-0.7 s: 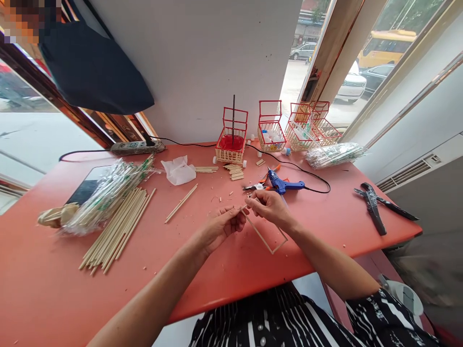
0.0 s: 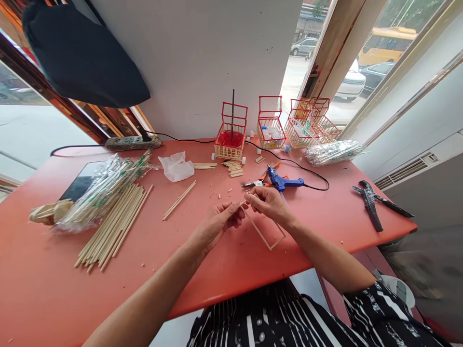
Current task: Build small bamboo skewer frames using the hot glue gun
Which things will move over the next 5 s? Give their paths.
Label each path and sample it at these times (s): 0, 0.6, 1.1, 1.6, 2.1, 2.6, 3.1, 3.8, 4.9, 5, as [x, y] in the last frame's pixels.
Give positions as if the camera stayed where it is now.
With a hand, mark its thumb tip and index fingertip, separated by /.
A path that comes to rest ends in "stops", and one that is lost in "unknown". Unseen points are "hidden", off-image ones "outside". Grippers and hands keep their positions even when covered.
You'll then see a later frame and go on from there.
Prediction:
rectangular bamboo skewer frame: [263, 225] [262, 225] [264, 222] [263, 218] [255, 211] [250, 210] [249, 213] [248, 212] [251, 205] [250, 205]
left hand: [245, 203]/[247, 209] [247, 205]/[242, 211] [241, 199]/[247, 207] [249, 195]/[243, 204] [231, 187]/[236, 198] [232, 191]/[233, 198] [231, 195]/[234, 196] [227, 194]/[233, 193] [236, 189]/[235, 193] [235, 188]/[236, 191]
right hand: [245, 195]/[251, 206] [242, 196]/[249, 205] [247, 192]/[252, 204] [245, 190]/[251, 201] [234, 184]/[239, 195] [234, 184]/[243, 194] [234, 182]/[242, 195] [235, 182]/[240, 194] [239, 179]/[245, 191] [240, 179]/[246, 191]

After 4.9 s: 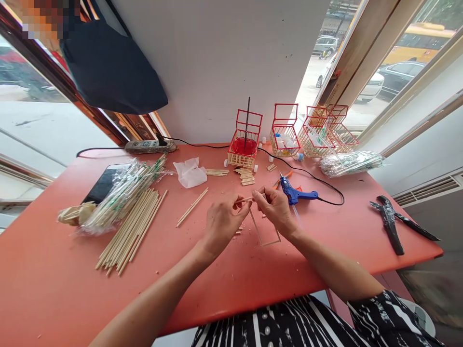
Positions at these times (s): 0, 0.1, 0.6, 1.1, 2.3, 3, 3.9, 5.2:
rectangular bamboo skewer frame: [263, 220] [263, 220] [260, 221] [258, 213] [256, 191] [263, 197] stops
left hand: [249, 202]/[247, 205] [248, 201]/[248, 204] [251, 201]/[251, 206] [241, 194]/[240, 199] [241, 205]/[238, 209] [244, 210]/[244, 215] stops
right hand: [253, 192]/[257, 204] [253, 192]/[259, 204] [252, 192]/[257, 205] [250, 191]/[246, 205] [248, 194]/[249, 210] [242, 204]/[253, 220] stops

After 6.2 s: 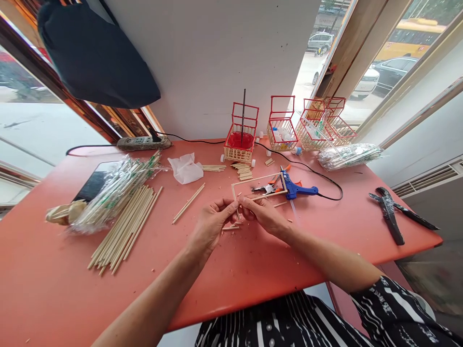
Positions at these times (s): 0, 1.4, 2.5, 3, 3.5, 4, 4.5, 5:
left hand: [243, 204]/[239, 207] [243, 202]/[239, 208] [240, 199]/[236, 207] [236, 197]/[236, 198] [239, 202]/[237, 202] [226, 192]/[225, 185] [227, 193]/[226, 193] [224, 188]/[228, 192]
right hand: [239, 198]/[248, 215] [242, 194]/[254, 211] [242, 194]/[250, 212] [244, 192]/[255, 209] [243, 193]/[254, 211] [239, 196]/[252, 214] stops

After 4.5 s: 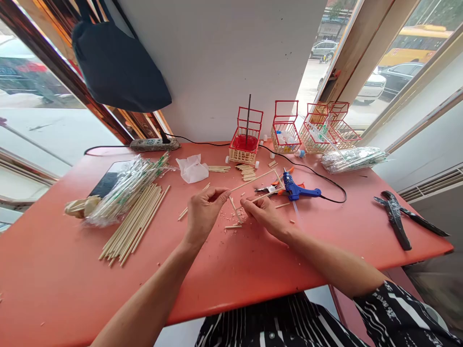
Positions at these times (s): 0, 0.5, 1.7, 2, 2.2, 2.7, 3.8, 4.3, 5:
rectangular bamboo skewer frame: [256, 188] [257, 188] [252, 179] [236, 179] [233, 170] [227, 182] [259, 145] [243, 158] [226, 167]
left hand: [230, 192]/[230, 192] [228, 186]/[232, 191] [239, 194]/[236, 197] [234, 193]/[230, 193] [238, 195]/[235, 195] [212, 178]/[217, 180] [224, 195]/[230, 191] [224, 189]/[227, 189] [233, 192]/[231, 192]
right hand: [240, 199]/[255, 215] [242, 198]/[255, 214] [237, 202]/[243, 211] [239, 201]/[242, 201] [243, 197]/[245, 202] [240, 201]/[244, 207] [265, 172]/[267, 180] [256, 183]/[259, 189] [251, 184]/[248, 186]

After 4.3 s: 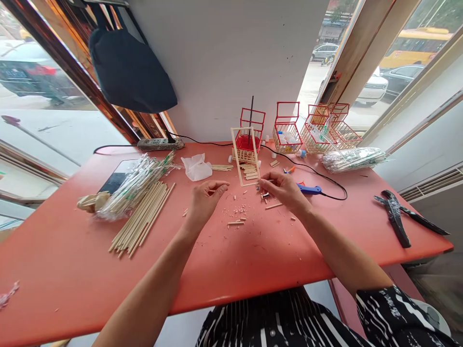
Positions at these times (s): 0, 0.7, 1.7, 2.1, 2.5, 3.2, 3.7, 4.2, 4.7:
rectangular bamboo skewer frame: [246, 156] [229, 165] [247, 174] [236, 170] [233, 183] [236, 188] [238, 188] stops
left hand: [227, 187]/[230, 187] [236, 188]/[234, 189] [247, 198]/[245, 200] [245, 193]/[242, 195] [203, 169]/[204, 165] [216, 179]/[214, 178] [218, 181]/[216, 179] [223, 183]/[221, 186] [221, 184]/[219, 186]
right hand: [258, 180]/[261, 186] [253, 181]/[250, 183] [253, 185]/[256, 191] [256, 181]/[256, 190] [255, 181]/[258, 190] [257, 178]/[260, 186] [260, 175]/[261, 185] [263, 172]/[267, 183] [264, 171]/[265, 184]

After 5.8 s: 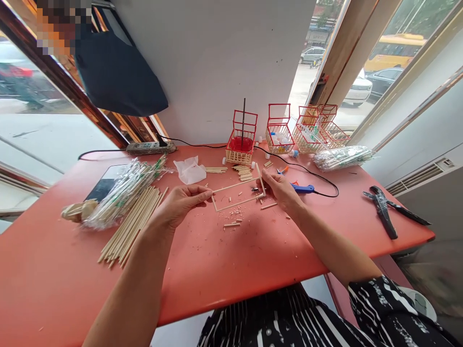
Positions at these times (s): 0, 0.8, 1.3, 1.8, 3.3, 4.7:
right hand: [261, 169]/[258, 184] [259, 173]/[259, 186] [262, 169]/[261, 184] [262, 169]/[261, 184] [256, 174]/[261, 186] [255, 177]/[258, 185]

